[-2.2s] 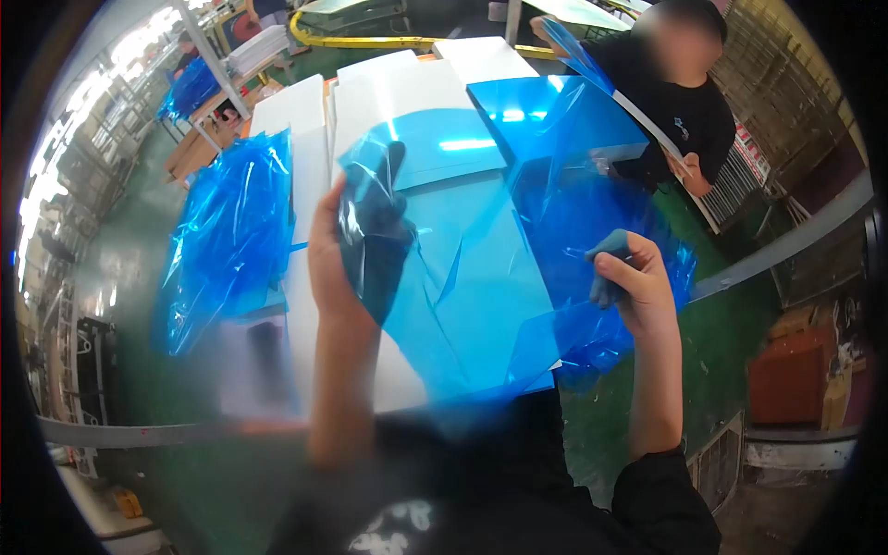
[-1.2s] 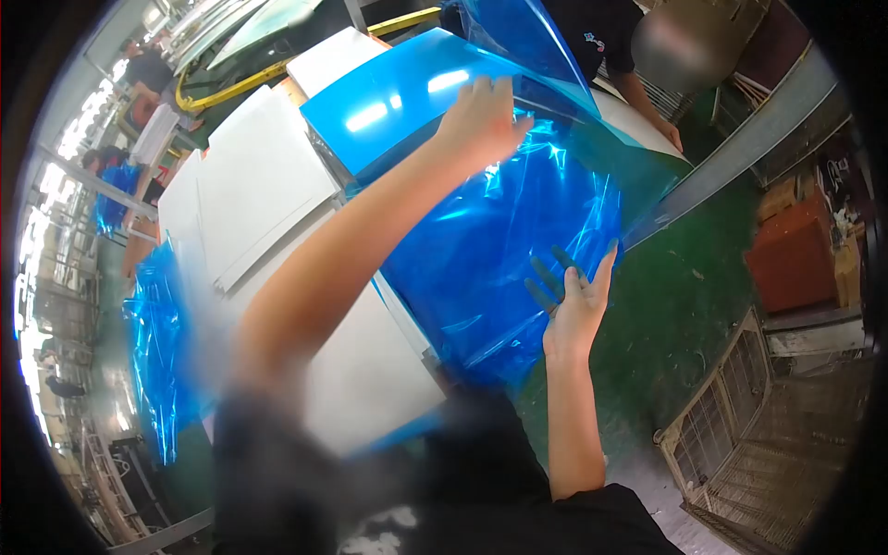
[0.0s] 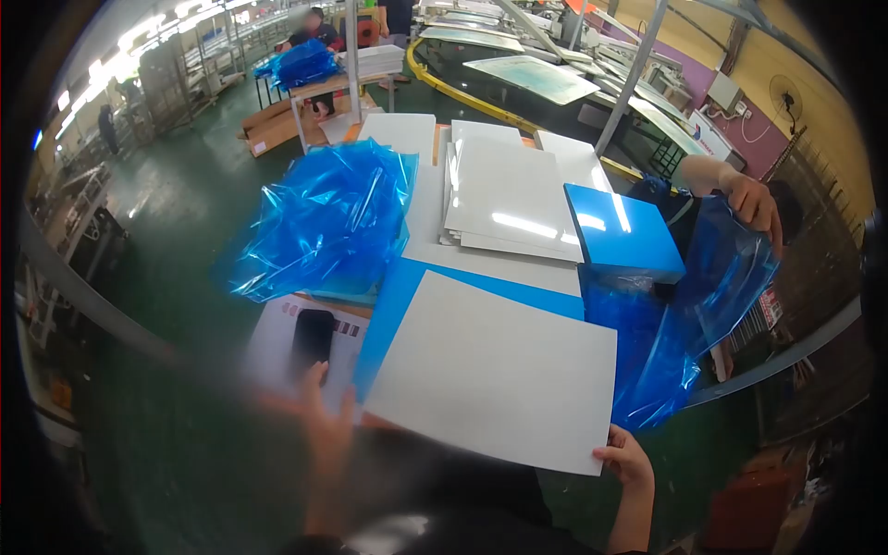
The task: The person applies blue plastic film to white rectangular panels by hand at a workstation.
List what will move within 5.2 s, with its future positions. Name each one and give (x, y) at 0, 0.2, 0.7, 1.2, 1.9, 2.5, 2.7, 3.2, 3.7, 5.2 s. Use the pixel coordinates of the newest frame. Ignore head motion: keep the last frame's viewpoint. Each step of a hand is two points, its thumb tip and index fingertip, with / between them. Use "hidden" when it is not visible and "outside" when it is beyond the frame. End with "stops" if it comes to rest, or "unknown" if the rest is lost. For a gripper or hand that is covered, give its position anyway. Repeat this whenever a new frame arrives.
white rectangular panel: (497, 372) (526, 379) (618, 112) (536, 185) (517, 202) stops
blue plastic film: (395, 298) (395, 298) (395, 298) (395, 298) (395, 298) (395, 298) (395, 298) (395, 298) (395, 298) (498, 348)
white rectangular panel: hidden hidden (469, 347) (469, 347) (469, 347) (469, 347) (469, 347) (469, 347) (469, 347) (494, 354)
left hand: (348, 390)/(325, 367) (332, 387)/(324, 367) (391, 409)/(378, 382) (475, 450)/(489, 424) (500, 438)/(512, 413) (558, 440)/(578, 421) (570, 444)/(582, 433) (576, 439)/(587, 436) (574, 433)/(585, 436) (560, 410)/(577, 391)
right hand: (592, 453)/(586, 425) (631, 466)/(625, 428) (613, 247)/(625, 211) (499, 221)/(515, 216) (507, 218)/(482, 247) (604, 327)/(580, 318) (663, 393)/(645, 387) (623, 420)/(623, 410) (609, 420)/(609, 410) (568, 425)/(560, 428)

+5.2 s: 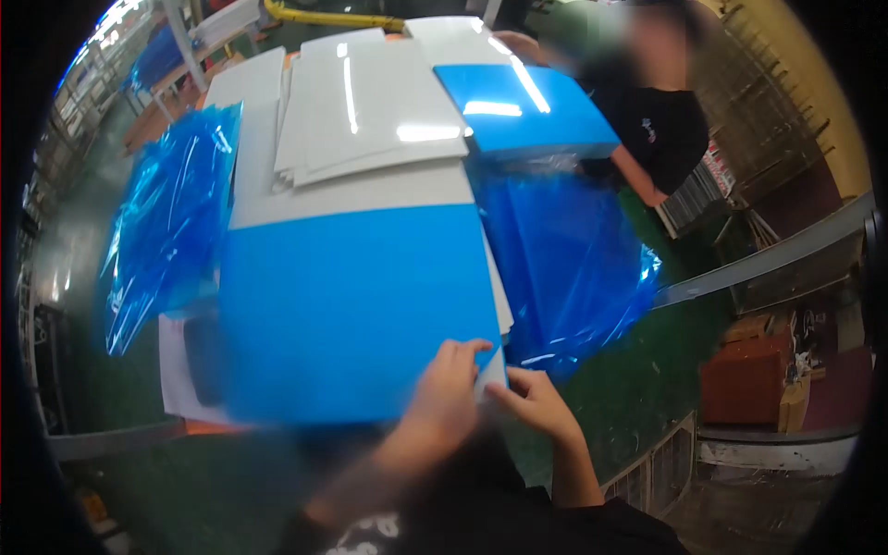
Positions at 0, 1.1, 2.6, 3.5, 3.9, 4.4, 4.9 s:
blue plastic film: (358, 312) (167, 289) (277, 411) (406, 338) (604, 246) (583, 250) (569, 264)
white rectangular panel: (364, 316) (356, 298) (339, 301) stops
right hand: (488, 388)/(483, 388) (491, 376)/(492, 407) (458, 512)/(512, 386) (475, 350)/(501, 268) (728, 279)/(737, 203) (647, 260)/(645, 251) (648, 273)/(694, 247)

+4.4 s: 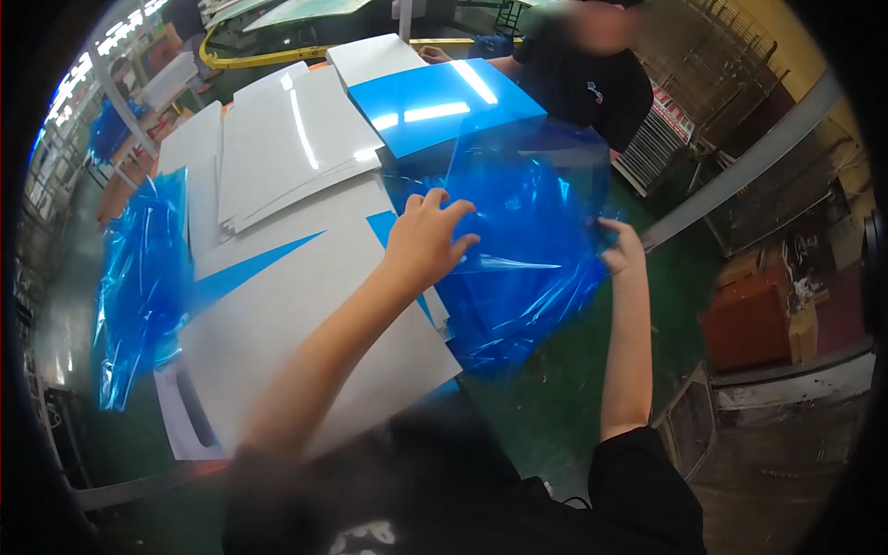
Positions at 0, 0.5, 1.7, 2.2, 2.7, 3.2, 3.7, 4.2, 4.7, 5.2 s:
blue plastic film: (520, 229) (505, 246) (495, 237) (495, 237) (495, 237) hidden hidden hidden hidden hidden
white rectangular panel: (305, 333) (305, 333) (305, 333) (315, 342) (352, 344) (340, 162) (295, 126) (300, 130) (293, 143) (293, 143)
left hand: (467, 247)/(470, 215) (475, 301)/(472, 250) (394, 391)/(392, 323) (365, 421)/(373, 384) (385, 453)/(404, 429) (274, 430)/(275, 426) (296, 437)/(293, 419) (302, 442)/(287, 408) (305, 454)/(289, 417) (304, 445)/(296, 404)
right hand: (594, 223)/(591, 215) (592, 236)/(635, 198) (525, 278)/(548, 243) (413, 357)/(430, 312) (472, 359)/(484, 332) (469, 210)/(464, 191) (256, 178)/(274, 162) (256, 191)/(257, 201) (247, 217)/(253, 250) (434, 387)/(432, 349)

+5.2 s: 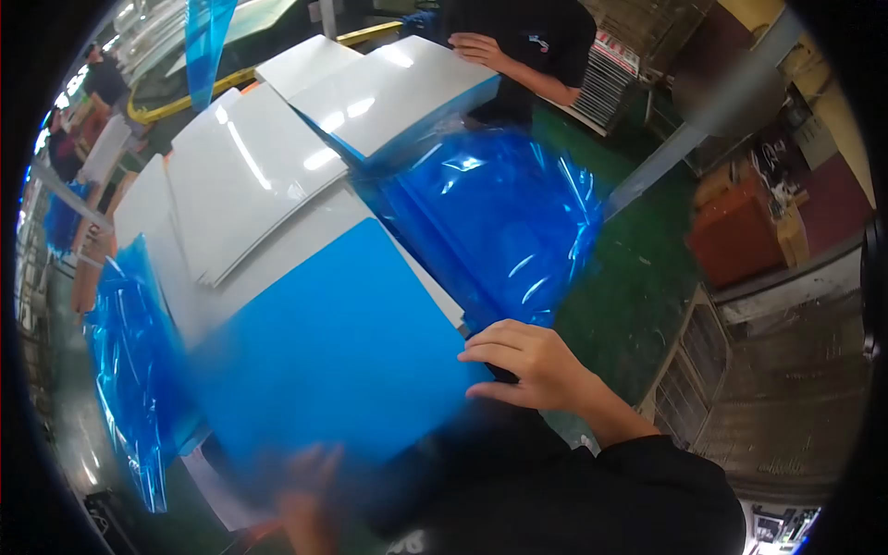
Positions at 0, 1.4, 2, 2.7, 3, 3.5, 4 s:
left hand: (358, 486)/(337, 450) (362, 488)/(349, 438) (351, 474)/(340, 435) (356, 479)/(354, 465) (355, 481)/(348, 470) (358, 481)/(355, 474) (343, 471)/(341, 467)

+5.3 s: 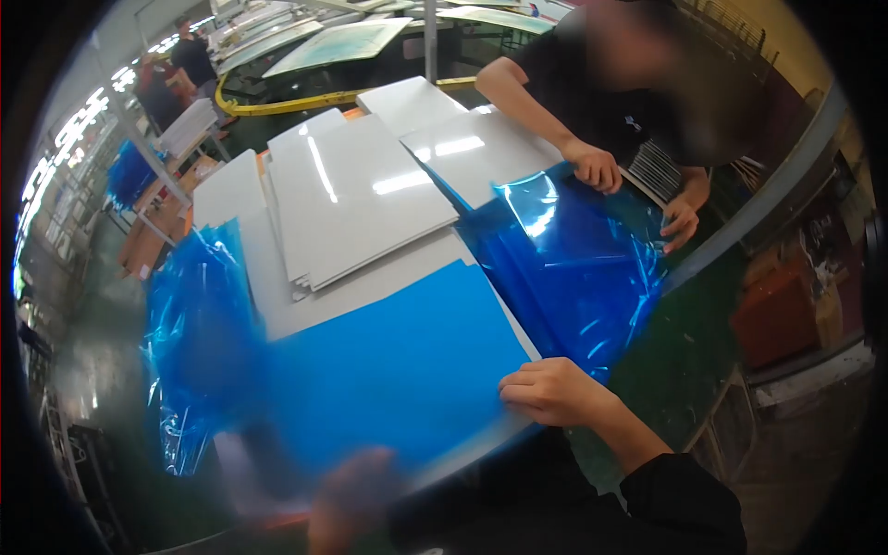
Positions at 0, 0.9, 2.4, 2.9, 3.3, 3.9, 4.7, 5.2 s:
blue plastic film: (388, 368) (382, 371) (279, 79) (547, 371) (489, 410) (471, 439) (500, 426) (510, 414)
left hand: (400, 482)/(388, 461) (501, 469)/(489, 431) (518, 467)/(493, 427) (407, 496)/(494, 392) (361, 480)/(434, 398) (328, 539)/(356, 445) (320, 493)/(326, 448) (500, 488)/(455, 454)
right hand: (518, 403)/(518, 398) (467, 372)/(463, 366) unknown

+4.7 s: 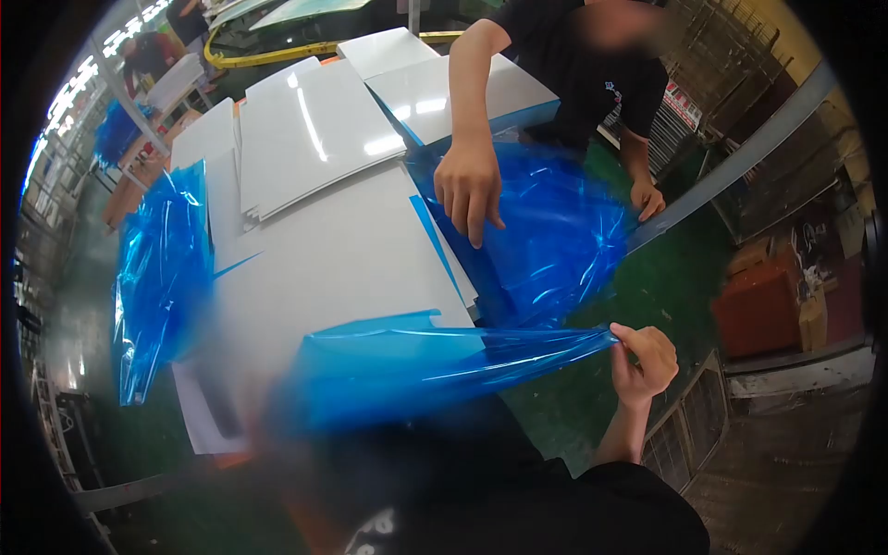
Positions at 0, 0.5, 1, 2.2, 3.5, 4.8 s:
blue plastic film: (430, 368) (437, 357) (555, 348) (625, 304) (545, 186) (278, 56)
left hand: (236, 412)/(249, 370) (410, 430)/(357, 382) (539, 463)/(538, 417) (532, 311)/(538, 289) (506, 204)/(509, 201) unknown
right hand: (613, 336)/(617, 326) (609, 328)/(606, 316) (689, 354)/(699, 344) (762, 327)/(768, 312) (658, 186)/(658, 180) (155, 161)/(171, 48)

